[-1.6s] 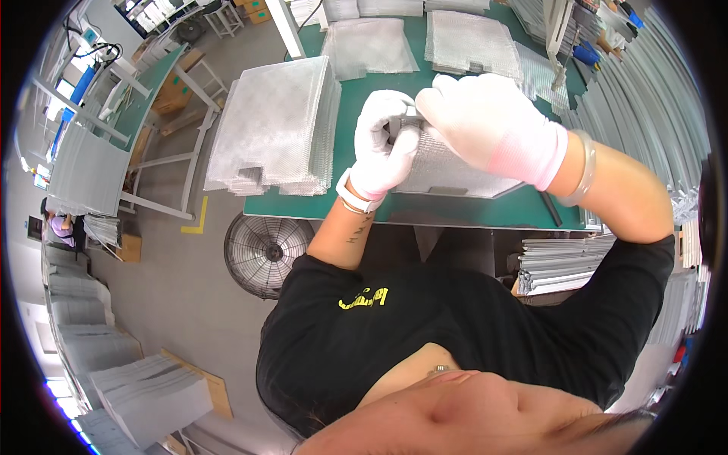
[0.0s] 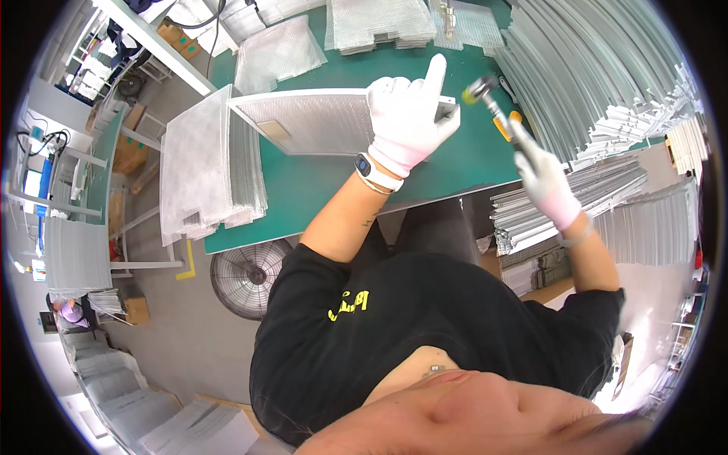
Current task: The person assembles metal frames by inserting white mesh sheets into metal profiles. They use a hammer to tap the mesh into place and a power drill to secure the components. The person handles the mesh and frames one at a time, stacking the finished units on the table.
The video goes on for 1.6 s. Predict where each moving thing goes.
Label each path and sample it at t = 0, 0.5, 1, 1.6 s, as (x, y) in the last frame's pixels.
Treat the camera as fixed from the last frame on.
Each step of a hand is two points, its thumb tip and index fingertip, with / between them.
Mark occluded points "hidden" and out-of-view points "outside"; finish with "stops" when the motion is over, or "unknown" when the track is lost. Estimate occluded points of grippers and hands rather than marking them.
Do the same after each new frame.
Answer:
black-handled hammer: (500, 117) (482, 141) stops
power drill with screw feeder: (447, 16) hidden hidden (413, 35)
left hand: (456, 109)/(439, 61) (457, 110)/(440, 107) (449, 97)/(442, 96) (451, 103)/(448, 94)

